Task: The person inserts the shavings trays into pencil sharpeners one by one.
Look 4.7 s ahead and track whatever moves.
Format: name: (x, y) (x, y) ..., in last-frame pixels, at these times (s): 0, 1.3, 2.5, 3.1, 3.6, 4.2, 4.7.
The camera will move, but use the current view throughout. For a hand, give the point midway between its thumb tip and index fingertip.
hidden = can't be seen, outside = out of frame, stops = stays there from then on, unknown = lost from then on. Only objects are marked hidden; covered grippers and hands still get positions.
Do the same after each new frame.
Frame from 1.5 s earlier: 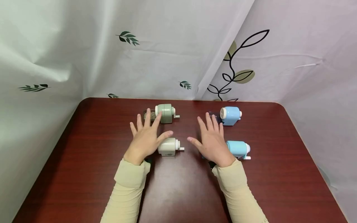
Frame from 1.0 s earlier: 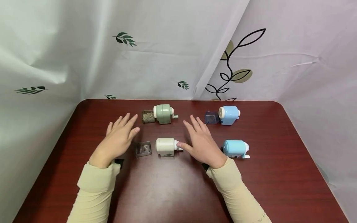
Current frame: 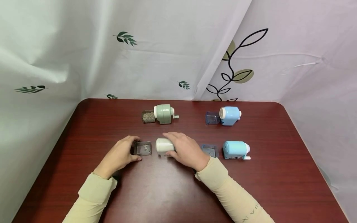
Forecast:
clear grey shavings tray: (143, 149) (152, 149) (154, 150) (155, 150) hidden hidden hidden
left hand: (136, 150) (148, 151) (154, 151) (156, 152) (159, 152) stops

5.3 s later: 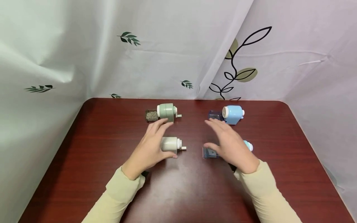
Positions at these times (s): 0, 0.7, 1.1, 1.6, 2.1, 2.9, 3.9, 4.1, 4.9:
clear light blue shavings tray: (210, 153) (210, 153) (211, 152) (212, 150) (217, 148) (220, 151) (223, 151) stops
left hand: (173, 141) (213, 152) (206, 149) (206, 152) (212, 152) (215, 155) (220, 155) (220, 155) (223, 155)
right hand: (203, 134) (232, 144) (234, 148) (235, 150) stops

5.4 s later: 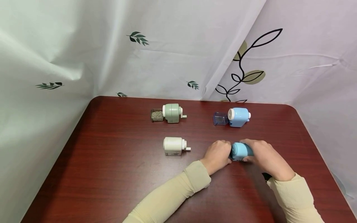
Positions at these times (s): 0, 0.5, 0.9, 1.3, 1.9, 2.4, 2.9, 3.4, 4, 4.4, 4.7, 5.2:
left hand: (229, 157) (231, 157) (232, 156) (234, 156) (234, 156) (235, 155) (232, 155) (213, 116) (157, 89) (147, 105) (151, 112) (152, 115)
right hand: (241, 154) (241, 154) (241, 153) (241, 153) (241, 153) (241, 153) (240, 154) (230, 137) (193, 108) (178, 105) (168, 107) (168, 109)

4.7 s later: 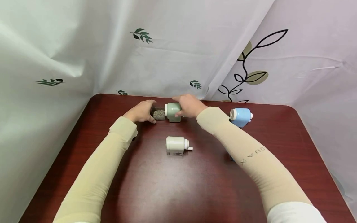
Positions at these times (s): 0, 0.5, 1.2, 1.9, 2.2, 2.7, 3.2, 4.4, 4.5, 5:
left hand: (152, 111) (154, 114) (155, 115) (159, 115) (160, 115) (161, 115) (163, 115) (166, 113) stops

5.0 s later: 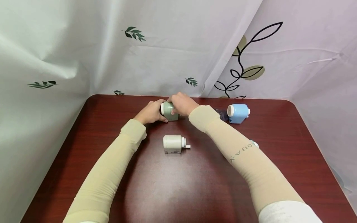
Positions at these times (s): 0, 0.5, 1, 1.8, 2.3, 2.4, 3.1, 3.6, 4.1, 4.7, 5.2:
left hand: (165, 112) (165, 112) (165, 111) (186, 96) (215, 99) (216, 101) (214, 119) (214, 119) (214, 118) (218, 119) (221, 119)
right hand: (166, 108) (166, 108) (167, 107) (212, 98) (234, 107) (235, 108) (236, 111) stops

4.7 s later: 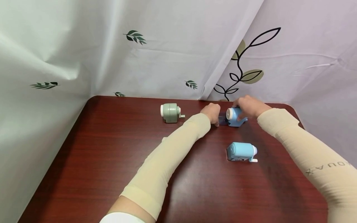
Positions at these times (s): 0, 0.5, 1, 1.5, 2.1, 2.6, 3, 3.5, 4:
left hand: (217, 121) (220, 121) (223, 121) (225, 121) (227, 120) stops

